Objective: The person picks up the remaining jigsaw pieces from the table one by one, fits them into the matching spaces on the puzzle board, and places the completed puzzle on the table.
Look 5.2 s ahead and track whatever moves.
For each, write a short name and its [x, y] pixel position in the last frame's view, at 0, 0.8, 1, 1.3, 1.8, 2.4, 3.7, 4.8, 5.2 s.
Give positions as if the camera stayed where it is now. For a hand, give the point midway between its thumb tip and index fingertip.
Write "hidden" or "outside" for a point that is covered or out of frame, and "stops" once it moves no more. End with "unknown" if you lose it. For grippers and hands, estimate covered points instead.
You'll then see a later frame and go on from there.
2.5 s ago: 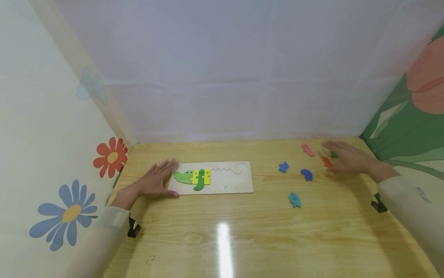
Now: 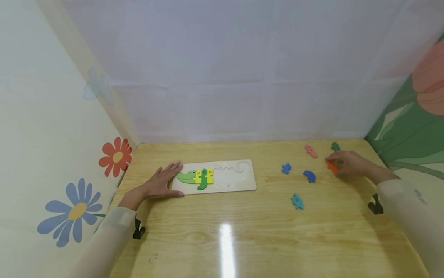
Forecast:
orange puzzle piece: [332, 166] [330, 166] [330, 166] [330, 165] [331, 165] [329, 163] [316, 161] [301, 160] [296, 162]
right hand: [323, 167] [320, 168] [320, 167] [320, 167] [321, 167] [319, 165] [306, 162] [292, 161] [287, 162]

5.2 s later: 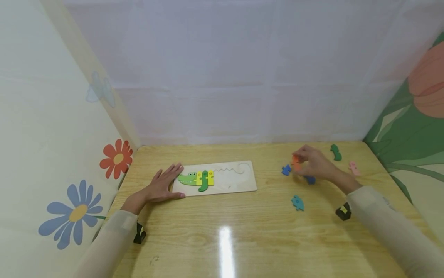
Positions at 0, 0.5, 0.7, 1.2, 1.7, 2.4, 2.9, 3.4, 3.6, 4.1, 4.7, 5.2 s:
orange puzzle piece: [296, 163] [290, 165] [288, 165] [281, 164] [275, 165] [264, 165] [255, 166] [247, 167] [243, 167] [238, 169] [232, 169] [228, 171]
right hand: [287, 164] [281, 166] [279, 165] [272, 165] [265, 166] [254, 165] [245, 167] [237, 168] [233, 168] [227, 170] [221, 170] [217, 172]

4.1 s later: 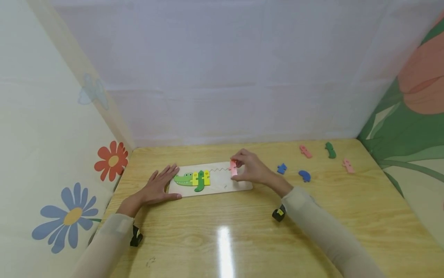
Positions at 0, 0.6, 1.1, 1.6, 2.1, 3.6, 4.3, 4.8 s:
orange puzzle piece: [234, 168] [228, 168] [224, 170] [218, 173] [216, 176] [212, 176] stops
right hand: [223, 170] [217, 170] [213, 172] [209, 175] [206, 177] [202, 177] stops

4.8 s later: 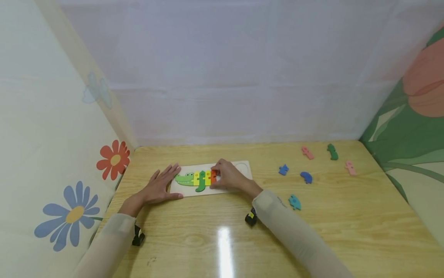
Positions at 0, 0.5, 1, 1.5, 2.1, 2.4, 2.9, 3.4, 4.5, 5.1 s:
right hand: [203, 178] [203, 178] [206, 177] [208, 178] [212, 178] [217, 178] [225, 178] [232, 178] [252, 178] [264, 180]

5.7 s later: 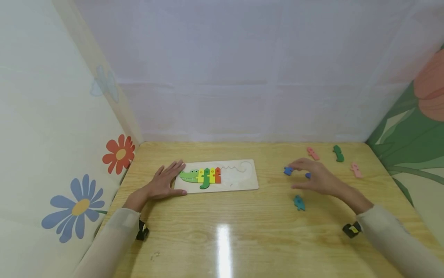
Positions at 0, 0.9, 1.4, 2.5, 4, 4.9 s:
right hand: [283, 177] [300, 171] [310, 170] [328, 165] [344, 171] [346, 173]

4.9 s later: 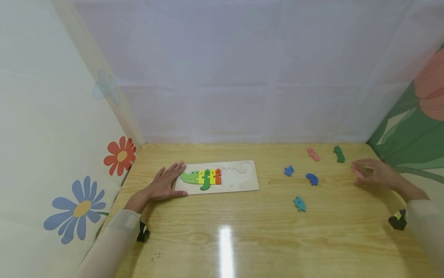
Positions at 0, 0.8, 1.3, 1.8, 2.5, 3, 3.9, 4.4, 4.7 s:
light pink puzzle piece: [357, 171] [357, 172] [356, 173] [350, 174] [349, 175] [350, 175] [348, 174] [347, 172] [345, 172]
right hand: [347, 173] [346, 173] [345, 174] [340, 174] [340, 174] [341, 175] [339, 174] stops

